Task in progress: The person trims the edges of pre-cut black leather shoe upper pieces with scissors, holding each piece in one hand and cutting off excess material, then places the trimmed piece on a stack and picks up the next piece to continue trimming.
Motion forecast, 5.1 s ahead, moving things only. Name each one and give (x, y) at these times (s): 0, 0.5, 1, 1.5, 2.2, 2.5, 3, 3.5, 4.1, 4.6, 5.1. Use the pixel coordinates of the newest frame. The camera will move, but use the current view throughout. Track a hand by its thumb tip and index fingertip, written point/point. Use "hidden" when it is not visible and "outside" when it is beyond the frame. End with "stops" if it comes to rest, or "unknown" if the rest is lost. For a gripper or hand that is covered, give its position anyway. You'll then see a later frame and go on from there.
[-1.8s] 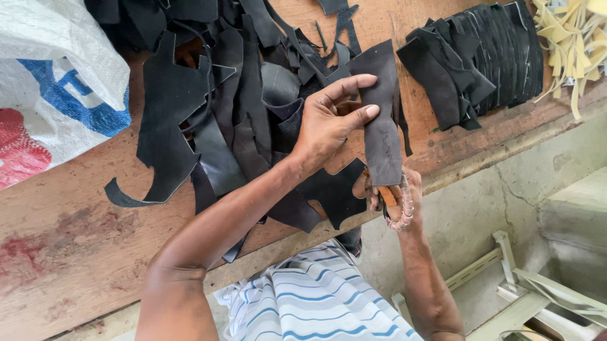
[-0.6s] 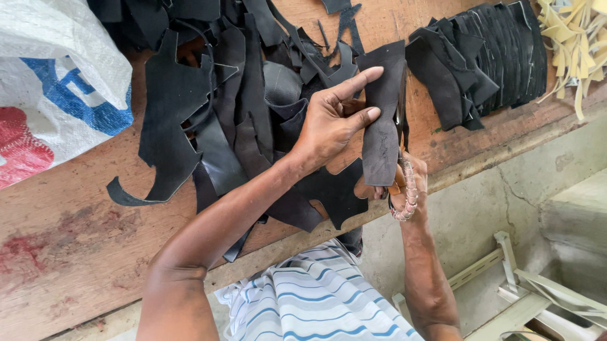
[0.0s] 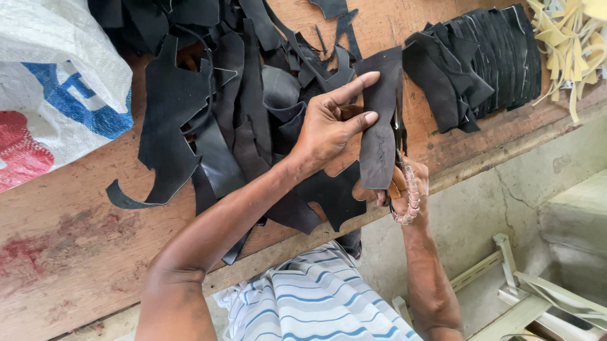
scissors with orange wrapped handles: (400, 156) (396, 155) (390, 142) (394, 139) (399, 169) (402, 157) (393, 150) (393, 154) (387, 152) (446, 140) (449, 139)
narrow dark leather shoe piece: (381, 117) (377, 126) (372, 116) (376, 112) (387, 150) (390, 145) (377, 139) (375, 141) (370, 146) (413, 97) (420, 64)
left hand: (374, 117)/(376, 74) (377, 119)/(378, 82) (369, 107)/(370, 69) (372, 103)/(373, 65) (384, 140)/(386, 105) (388, 135)/(390, 103) (377, 128)/(381, 97) (375, 131)/(380, 100) (370, 135)/(377, 102) (403, 83)/(418, 85) (415, 92)/(449, 70)
right hand: (382, 167)/(376, 173) (377, 160)/(376, 156) (371, 152)/(371, 151) (377, 143)/(374, 148) (382, 176)/(373, 174) (392, 160)/(380, 152) (369, 168)/(368, 161) (375, 166)/(376, 159) (374, 156)/(373, 156) (445, 145)/(425, 145) (444, 143)/(430, 142)

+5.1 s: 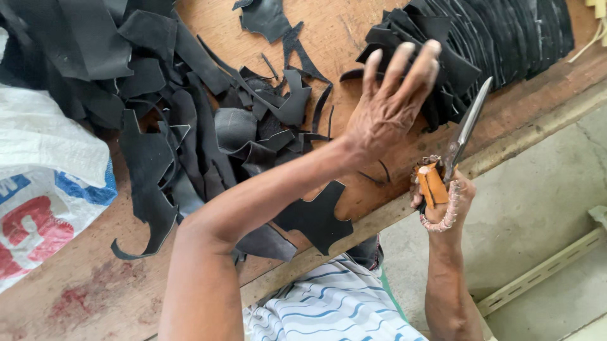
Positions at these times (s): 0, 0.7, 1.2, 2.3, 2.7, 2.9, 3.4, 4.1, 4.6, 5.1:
scissors with orange wrapped handles: (452, 158) (433, 152) (435, 155) (419, 160) (424, 162) (424, 158) (423, 157) (425, 162) (422, 167) (415, 165)
narrow dark leather shoe piece: (389, 64) (390, 65) (378, 74) (395, 89) (407, 88) (407, 85) (398, 74) (413, 94) (362, 118) (362, 118)
large notched black leather piece: (311, 218) (311, 218) (311, 218) (311, 218) (311, 218) (311, 218) (311, 218) (311, 218) (311, 218) (299, 162)
left hand: (394, 100)/(431, 63) (406, 110)/(454, 78) (367, 161)/(403, 126) (396, 120)/(388, 87) (419, 122)/(407, 123) (404, 122)/(404, 109) (409, 108)/(412, 65) (421, 127)/(401, 41) (309, 176)/(314, 159) (251, 157)/(243, 150)
right hand: (445, 166)/(427, 164) (426, 168)/(414, 162) (421, 167)/(415, 163) (421, 175)/(395, 173) (430, 182)/(399, 175) (430, 179)/(401, 179) (419, 178)/(396, 170) (421, 183)/(399, 173) (433, 185)/(394, 173) (428, 188)/(388, 173)

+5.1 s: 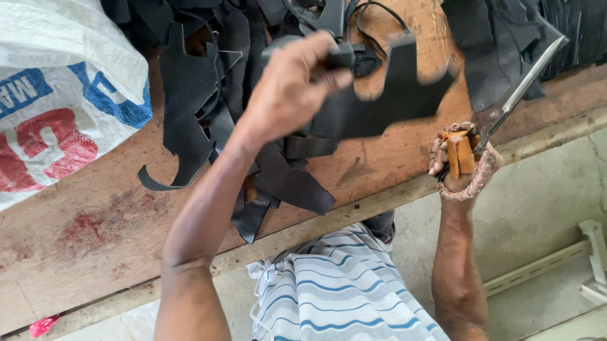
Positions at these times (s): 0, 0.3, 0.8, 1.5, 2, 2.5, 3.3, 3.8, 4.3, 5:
scissors with orange wrapped handles: (488, 123) (488, 121) (491, 121) (452, 137) (414, 183) (411, 170) (455, 139) (417, 100) (407, 91) (422, 79)
large notched black leather piece: (375, 102) (371, 51) (375, 85) (369, 86) (375, 85) (372, 89) outside (387, 15) (380, 14) (395, 30)
left hand: (343, 82)/(334, 74) (332, 29)/(328, 28) (341, 70)/(337, 52) (338, 124)/(334, 76) (356, 122)/(356, 66) (354, 125)/(349, 81) (396, 33)/(409, 36) (382, 34)/(387, 28) (371, 29)/(380, 32) (386, 49)/(399, 53)
right hand: (500, 146)/(453, 131) (496, 147)/(454, 133) (501, 151)/(448, 140) (439, 144)/(431, 138) (436, 200)/(404, 207) (423, 178)/(404, 186) (449, 165)/(429, 152) (398, 125)/(395, 113) (390, 111)/(388, 111) (405, 96)/(401, 101)

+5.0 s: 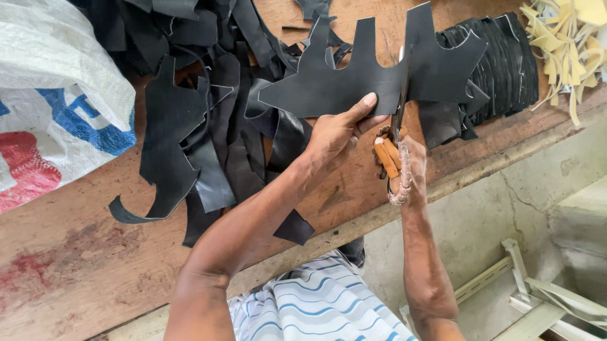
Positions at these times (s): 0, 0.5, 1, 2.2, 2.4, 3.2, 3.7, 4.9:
scissors with orange wrapped handles: (396, 125) (393, 132) (396, 178) (389, 162) (388, 163) (388, 164) (388, 163) (391, 192)
large notched black leather piece: (365, 83) (350, 85) (387, 114) (385, 72) (384, 74) (381, 77) (381, 76) (412, 67)
left hand: (367, 99)/(375, 103) (375, 102)/(382, 111) (384, 102)/(375, 90) (379, 109)/(376, 65) (380, 112)/(378, 60) (377, 113)/(371, 71) (377, 114)/(371, 72) (384, 109)/(386, 77)
right hand: (384, 138)/(379, 142) (386, 143)/(380, 153) (397, 177)/(374, 168) (385, 179)/(373, 181) (384, 184)/(375, 182) (387, 182)/(377, 182) (380, 187)/(375, 183) (399, 204)/(363, 197)

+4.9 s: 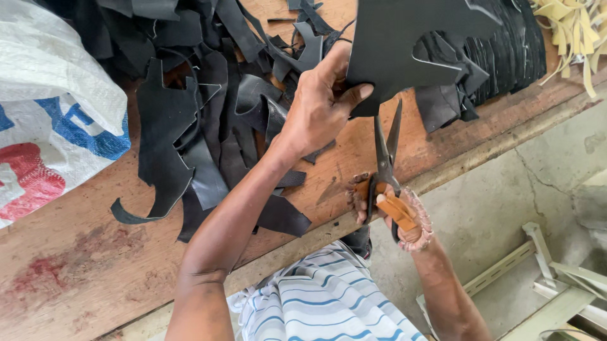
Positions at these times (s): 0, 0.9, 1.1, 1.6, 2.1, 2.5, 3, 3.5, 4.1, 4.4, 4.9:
scissors with orange wrapped handles: (386, 175) (393, 145) (393, 145) (395, 144) (393, 148) (389, 150) (393, 146) (393, 146) (392, 154) (395, 148) (395, 146)
large notched black leather piece: (394, 43) (388, 55) (388, 55) (387, 54) (385, 59) (378, 62) (381, 59) (379, 61) (381, 63) stops
left hand: (368, 89)/(368, 55) (376, 92)/(374, 63) (376, 91)/(375, 59) (377, 92)/(376, 59) (374, 99)/(373, 66) (367, 84)/(368, 54) (370, 85)/(370, 52) (370, 87)/(372, 59) (368, 84)/(372, 69) (373, 92)/(378, 72) (374, 91)/(383, 72)
right hand: (394, 186)/(359, 182) (375, 165)/(372, 154) (378, 160)/(374, 154) (385, 165)/(376, 161) (393, 166)/(379, 167) (383, 166)/(373, 169) (384, 163)/(375, 164) (387, 165)/(380, 169) (391, 169)/(379, 175) (380, 160)/(376, 158) (384, 163)/(380, 161)

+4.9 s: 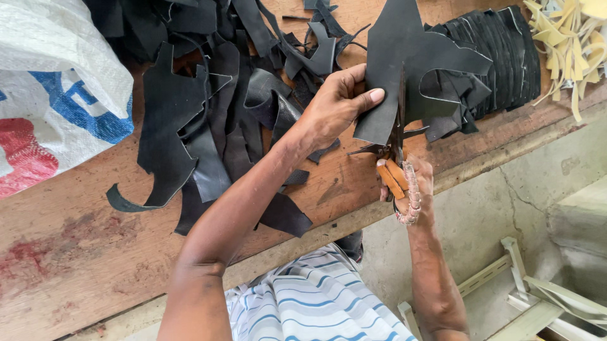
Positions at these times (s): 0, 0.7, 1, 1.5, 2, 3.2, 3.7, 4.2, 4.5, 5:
scissors with orange wrapped handles: (397, 149) (398, 151) (399, 153) (403, 150) (405, 153) (413, 150) (413, 147) (420, 171) (419, 172) (412, 163)
large notched black leather piece: (396, 66) (398, 70) (403, 72) (409, 72) (410, 74) (414, 78) (415, 77) (410, 83) (409, 82) (405, 79)
left hand: (383, 92)/(393, 74) (383, 94)/(394, 81) (388, 98)/(401, 83) (391, 98)/(404, 92) (391, 101)/(401, 97) (398, 100)/(410, 105) (394, 97)/(395, 93) (399, 104)/(407, 97) (399, 104)/(403, 101) (395, 102)/(402, 102)
right hand: (386, 164)/(381, 163) (393, 168)/(382, 168) (388, 165)/(382, 163) (395, 164)/(387, 164) (395, 173)/(388, 166) (399, 155)/(390, 158) (397, 153)/(392, 147) (409, 149)/(387, 151) (415, 148)/(387, 154) (411, 155)/(386, 155)

